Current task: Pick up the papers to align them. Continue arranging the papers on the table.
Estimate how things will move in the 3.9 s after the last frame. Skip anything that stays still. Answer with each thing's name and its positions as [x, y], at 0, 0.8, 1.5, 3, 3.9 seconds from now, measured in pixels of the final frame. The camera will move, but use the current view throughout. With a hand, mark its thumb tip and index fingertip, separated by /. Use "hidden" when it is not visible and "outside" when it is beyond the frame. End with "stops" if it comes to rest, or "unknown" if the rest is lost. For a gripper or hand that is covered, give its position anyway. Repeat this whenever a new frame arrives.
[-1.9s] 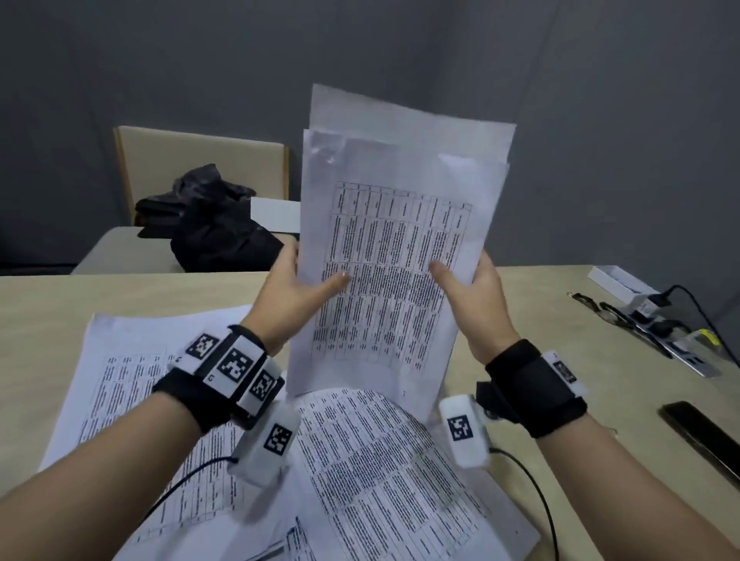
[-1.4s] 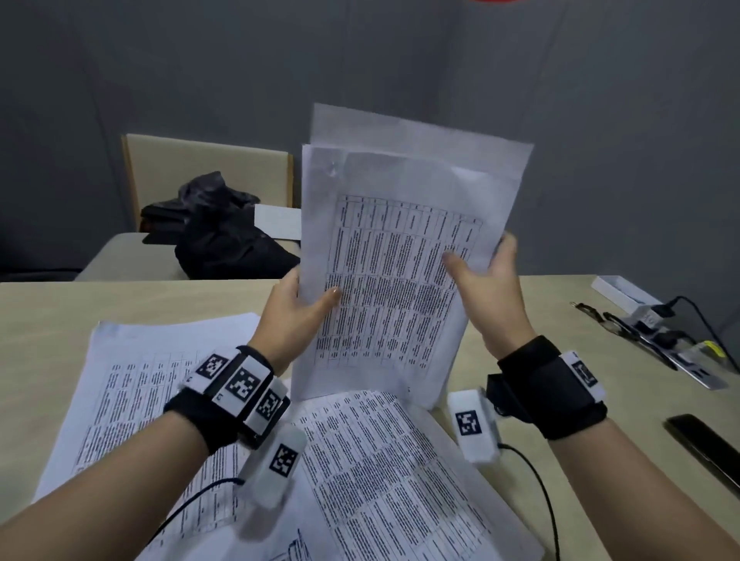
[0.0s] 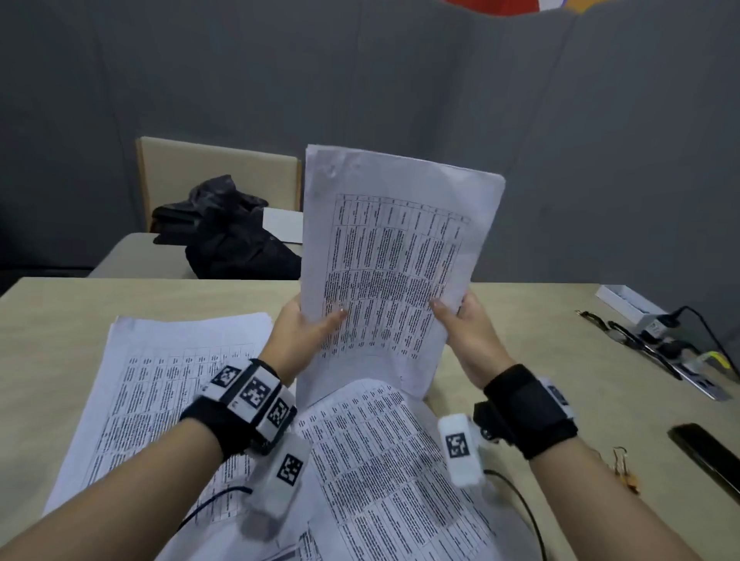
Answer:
thin sheaf of printed papers: [387, 278] [192, 394] [184, 423] stops
loose printed sheets: [387, 474] [387, 474] [387, 474] [417, 429] [446, 323]
left hand: [348, 303]/[341, 297] [126, 401]/[120, 405] [244, 448]/[237, 417] [372, 340]/[362, 308] [382, 280]/[382, 257]
right hand: [435, 298]/[433, 280] [292, 403]/[287, 406] [404, 420]/[423, 421] [473, 442]/[472, 427] [515, 325]/[514, 302]

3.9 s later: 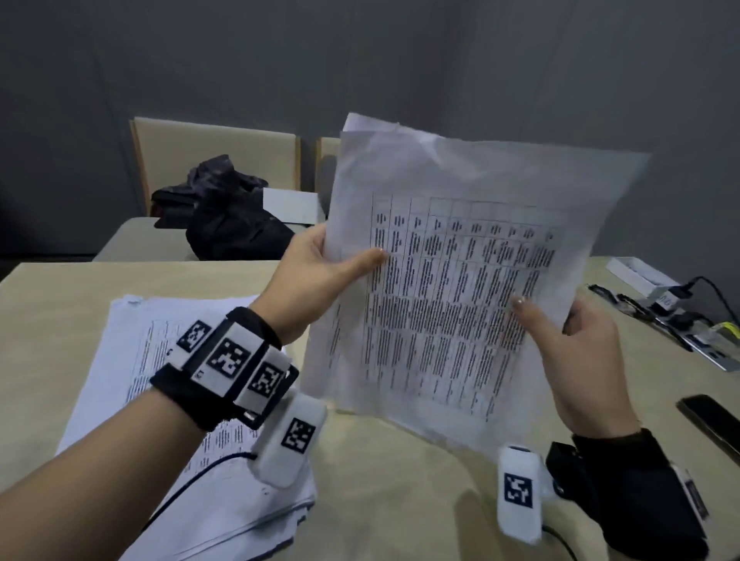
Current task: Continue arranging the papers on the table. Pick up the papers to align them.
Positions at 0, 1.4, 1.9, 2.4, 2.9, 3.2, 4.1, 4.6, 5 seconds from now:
thick stack of printed papers: [208, 486] [208, 486] [174, 429] [190, 447] [221, 215] [260, 266] [279, 253] [301, 269] [275, 298]
loose printed sheets: [445, 295] [219, 373] [201, 402] hidden hidden hidden hidden hidden hidden
left hand: [380, 254]/[380, 230] [149, 348]/[142, 344] [134, 377]/[84, 401] [154, 394]/[135, 405] [171, 217]/[149, 187] [224, 262]/[199, 235] [233, 280]/[229, 298] [179, 244]/[141, 200] [162, 280]/[163, 261]
right hand: [521, 298]/[520, 274] [297, 347]/[305, 352] [266, 380]/[284, 392] [260, 405]/[277, 401] [340, 235]/[326, 219] [357, 255]/[347, 234] [376, 192]/[457, 123] [411, 203]/[402, 186] [400, 269]/[395, 256]

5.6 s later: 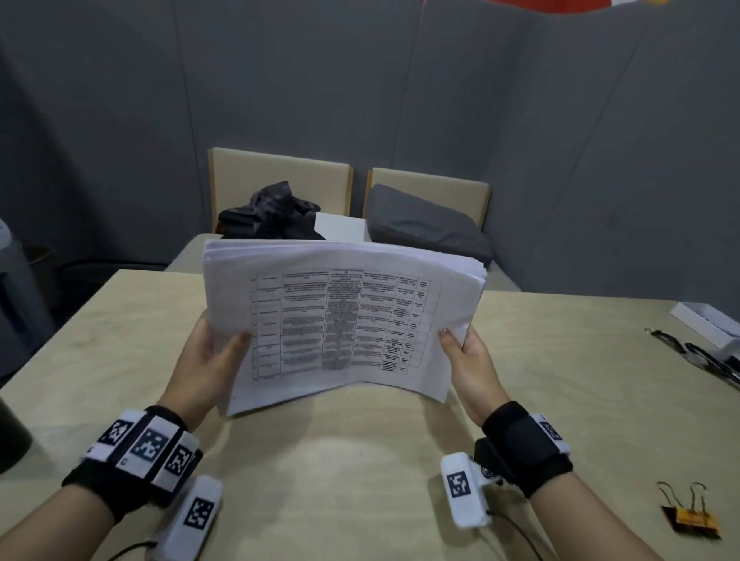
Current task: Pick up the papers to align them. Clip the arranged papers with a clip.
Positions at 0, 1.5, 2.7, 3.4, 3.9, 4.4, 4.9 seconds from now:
thick stack of printed papers: [341, 324] [321, 398] [326, 417] [323, 421] [319, 404] [313, 428] [315, 427]
orange and black binder clip: [691, 519] hidden [560, 450] [557, 447] [553, 450] [499, 410] [449, 354]
left hand: [252, 326]/[249, 303] [358, 330]/[344, 314] [388, 379]/[350, 344] [379, 357]/[361, 350] [299, 341]/[281, 342] [285, 350]/[252, 341] [347, 347]/[324, 332]
right hand: [443, 330]/[435, 315] [624, 415]/[623, 417] [523, 439]/[545, 451] [521, 435]/[538, 447] [521, 437]/[537, 449] [474, 400]/[509, 412] [440, 360]/[456, 367]

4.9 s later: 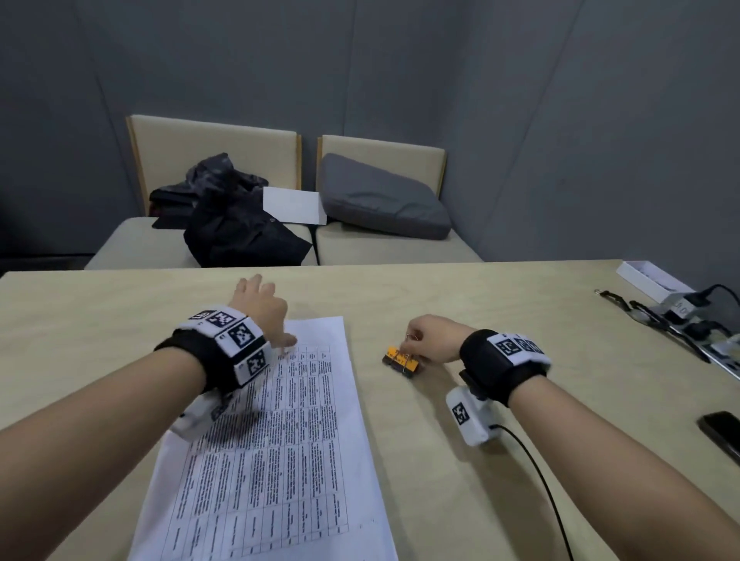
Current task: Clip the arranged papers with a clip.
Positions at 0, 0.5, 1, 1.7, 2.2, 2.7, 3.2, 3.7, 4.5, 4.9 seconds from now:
orange and black binder clip: [401, 361] [402, 360] [397, 357] [392, 327] [333, 294] [308, 320] [308, 319] [316, 310] [306, 326] [305, 327]
left hand: [298, 341]/[272, 326] [311, 358]/[270, 337] [303, 365]/[279, 322] [276, 327]/[276, 332] [276, 330]/[281, 330] [282, 330]/[282, 329] [279, 337]/[281, 329] [273, 342]/[278, 332] [277, 340]/[271, 307] [178, 398]/[145, 415]
right hand: [400, 346]/[416, 352] [401, 347]/[409, 347] [397, 342]/[405, 342] [391, 323]/[394, 308] [334, 297]/[334, 266] [319, 323]/[305, 289] [301, 334]/[315, 298] [322, 314]/[327, 296] [316, 339]/[327, 288] [349, 389]/[372, 407]

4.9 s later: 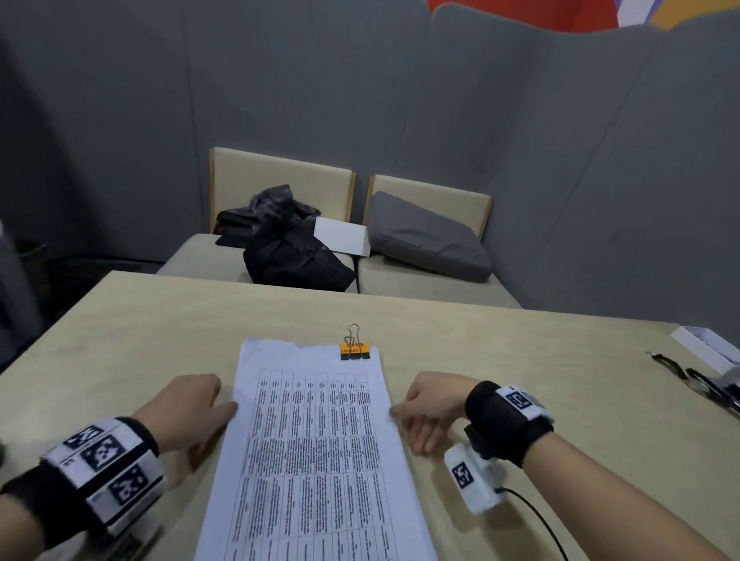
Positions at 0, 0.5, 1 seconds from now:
orange and black binder clip: [355, 349] [368, 343] [368, 335]
left hand: [239, 399]/[212, 409] [249, 392]/[249, 389] [255, 412]/[245, 396]
right hand: [389, 415]/[409, 437] [392, 419]/[410, 437] [398, 408]/[415, 421]

